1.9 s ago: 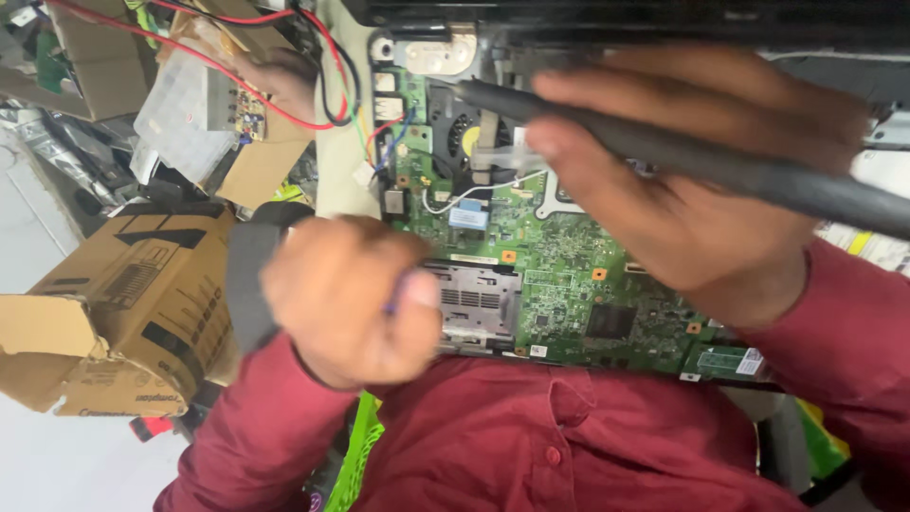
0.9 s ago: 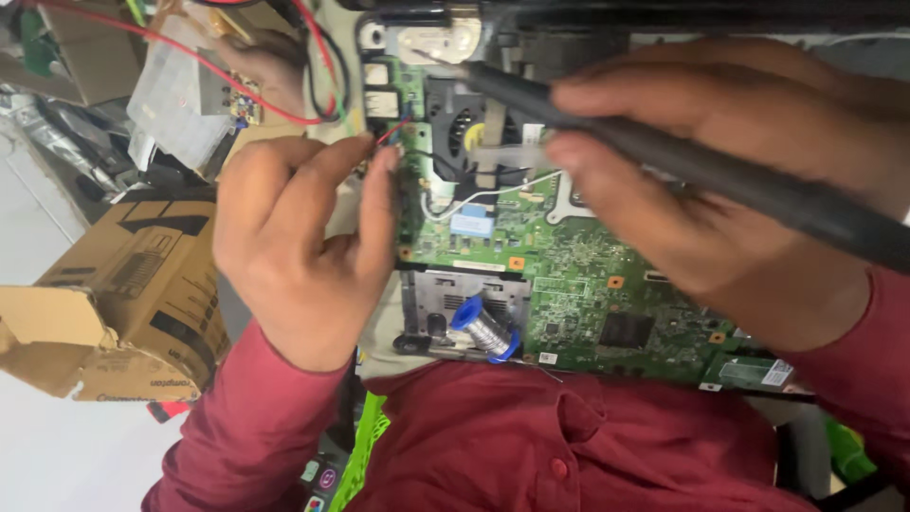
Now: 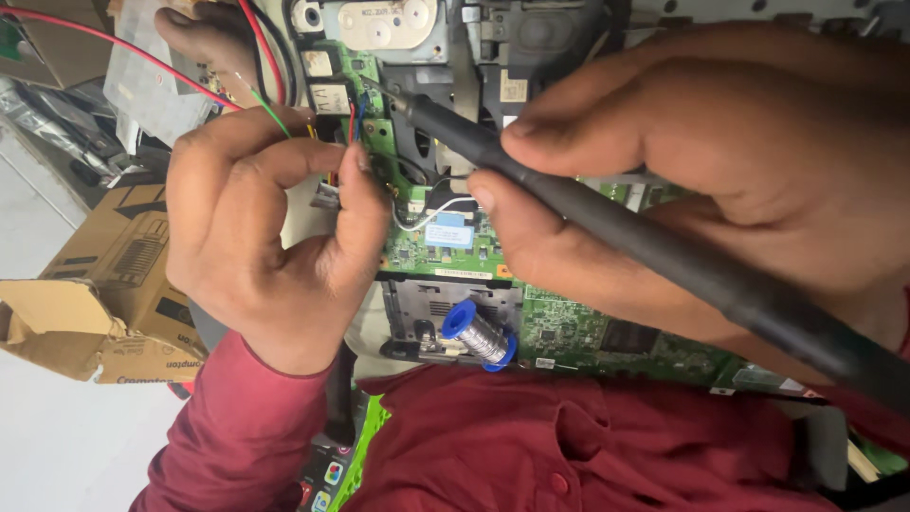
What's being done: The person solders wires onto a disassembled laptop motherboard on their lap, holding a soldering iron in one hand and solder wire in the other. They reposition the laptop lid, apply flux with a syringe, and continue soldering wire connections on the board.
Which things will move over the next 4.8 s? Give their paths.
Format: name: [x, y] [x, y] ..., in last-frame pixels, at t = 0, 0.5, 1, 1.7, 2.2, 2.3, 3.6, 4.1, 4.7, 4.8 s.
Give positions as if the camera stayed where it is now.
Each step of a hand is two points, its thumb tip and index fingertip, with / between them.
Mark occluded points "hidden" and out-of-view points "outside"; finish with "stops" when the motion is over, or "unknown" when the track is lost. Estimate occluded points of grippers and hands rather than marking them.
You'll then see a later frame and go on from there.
black soldering iron: [654, 242] [642, 230] [629, 210] [625, 207] [626, 227] [628, 227] [630, 200] [641, 223] [652, 217] [659, 211]
white connector with coloured wires: [330, 168] [327, 171] [331, 174] [330, 178] [329, 178] [330, 177] [324, 173] [297, 171] [312, 177] [312, 176]
left hand: [343, 155]/[329, 167] [345, 153]/[330, 160] [346, 153]/[330, 159] [340, 161]/[329, 159] [340, 159]/[329, 157] [338, 158]/[327, 157] [328, 156]/[318, 156] [311, 150]/[301, 147] [254, 136]/[226, 126] [255, 135]/[237, 125]
right hand: [535, 235]/[539, 151] [470, 225]/[496, 194] [473, 207]/[508, 178] [500, 204]/[538, 145] [499, 212]/[511, 144] [505, 215]/[517, 147] [504, 185]/[542, 122] [501, 207]/[531, 161] [497, 201]/[526, 133] [520, 207]/[546, 142]

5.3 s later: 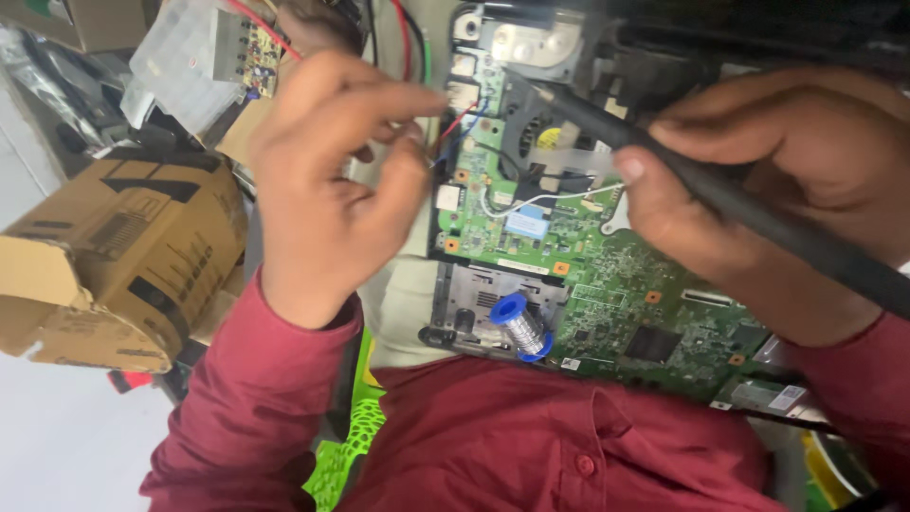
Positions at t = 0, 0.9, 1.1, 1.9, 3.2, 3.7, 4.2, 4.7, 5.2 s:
black soldering iron: [739, 206] [756, 206] [765, 206] [761, 240] hidden hidden hidden hidden hidden
white connector with coloured wires: [435, 145] [457, 138] [448, 149] [465, 117] hidden hidden hidden hidden hidden
left hand: [404, 134]/[423, 108] [447, 99]/[435, 93] [439, 100]/[426, 100] [453, 117]/[453, 97] [482, 87]/[480, 79] [470, 97]/[464, 88] [453, 104]/[447, 98] [471, 108]/[464, 93] [457, 96]/[453, 78]
right hand: [622, 169]/[673, 137] [644, 165]/[691, 134] [649, 163]/[698, 139] [646, 174]/[699, 157] unknown

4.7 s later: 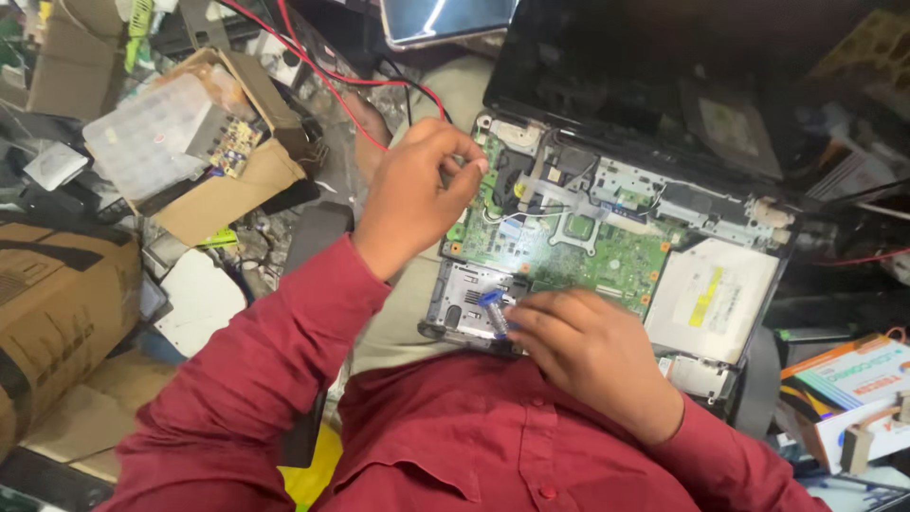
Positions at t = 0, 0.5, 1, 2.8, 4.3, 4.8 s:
opened-up laptop with blue lid: [626, 213] [626, 213] [668, 275] [634, 221] stops
blue-handled wire cutter: [740, 55] [740, 55] [740, 55] hidden [524, 162] [529, 161]
left hand: [477, 168]/[474, 160] [464, 165]/[462, 155] [479, 187]/[491, 161] [509, 167]/[500, 157] [492, 129]/[499, 142] [493, 131]/[500, 144]
right hand: [519, 340]/[516, 315] outside outside unknown

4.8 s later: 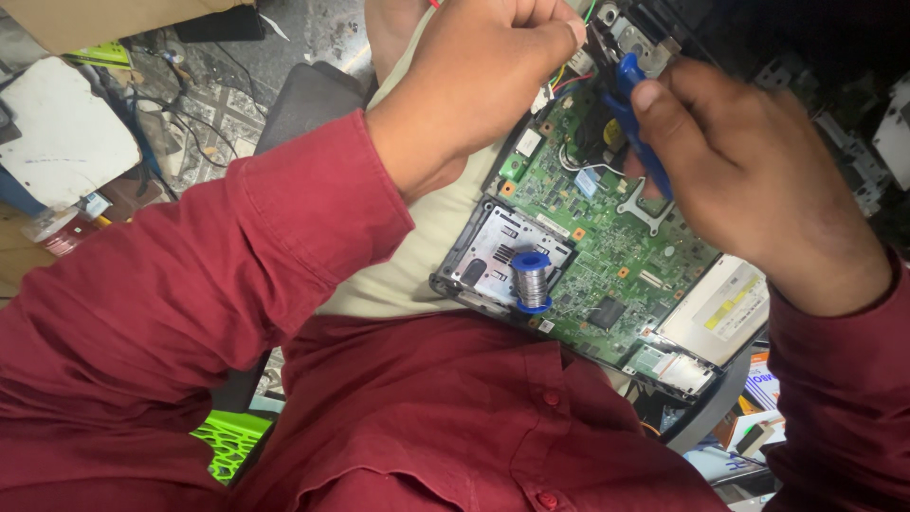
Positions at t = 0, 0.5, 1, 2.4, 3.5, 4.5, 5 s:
white connector with coloured wires: [547, 90] [545, 91] [544, 91] [534, 89] [511, 102] [509, 111] [493, 118]
blue-handled wire cutter: [631, 102] [626, 85] [624, 79] [707, 69] hidden hidden hidden
left hand: [576, 35]/[577, 59] [576, 37]/[576, 58] [577, 36]/[574, 59] [552, 44]/[563, 51] [530, 62]/[528, 72] [515, 80]/[510, 75] [500, 78]/[491, 76]
right hand: [643, 94]/[645, 137] [638, 88]/[660, 143] [640, 85]/[652, 149] [739, 65]/[700, 143] outside unknown

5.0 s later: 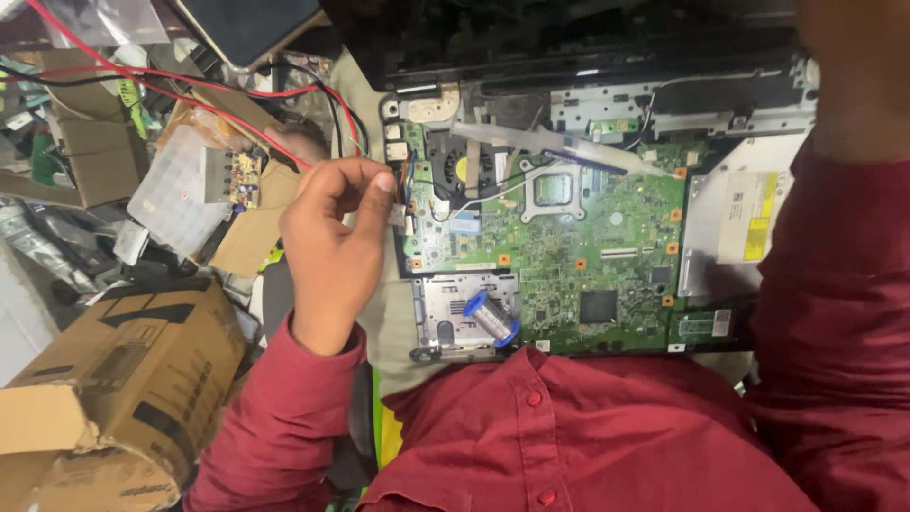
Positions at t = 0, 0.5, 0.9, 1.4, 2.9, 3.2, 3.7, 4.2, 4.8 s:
white connector with coloured wires: [402, 203] [398, 202] [377, 171] [384, 193] [407, 185] [411, 178] [413, 171] [403, 164] [378, 205]
left hand: [384, 177]/[380, 179] [384, 182]/[382, 181] [358, 149]/[354, 149] [371, 167]/[370, 160] [403, 187]/[399, 181] [406, 182]/[402, 179] [412, 176]/[399, 169] [399, 173]/[389, 175] [375, 174]/[377, 173]

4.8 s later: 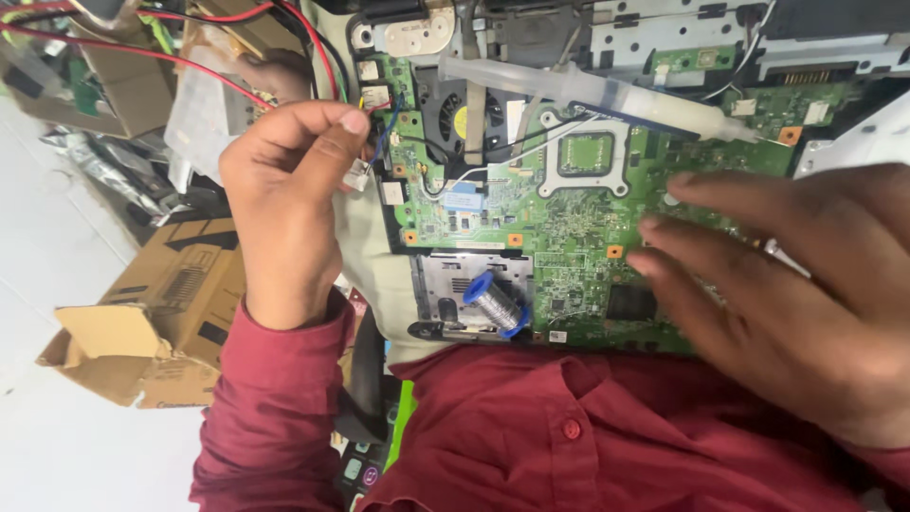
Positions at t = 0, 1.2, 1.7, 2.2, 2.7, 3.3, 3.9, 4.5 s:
white connector with coloured wires: [361, 162] [338, 113] [339, 114] [339, 114] [337, 114] [339, 118] [337, 117] [351, 144]
left hand: [354, 124]/[359, 122] [329, 127]/[276, 57] [331, 128]/[278, 61] [332, 127]/[280, 60] [329, 125]/[282, 68] [329, 129]/[283, 71] [330, 130]/[287, 71] [334, 120]/[333, 112]
right hand: [659, 248]/[658, 228] [663, 244]/[663, 217] [668, 251]/[674, 217] [666, 248]/[670, 213] [669, 241]/[670, 215] stops

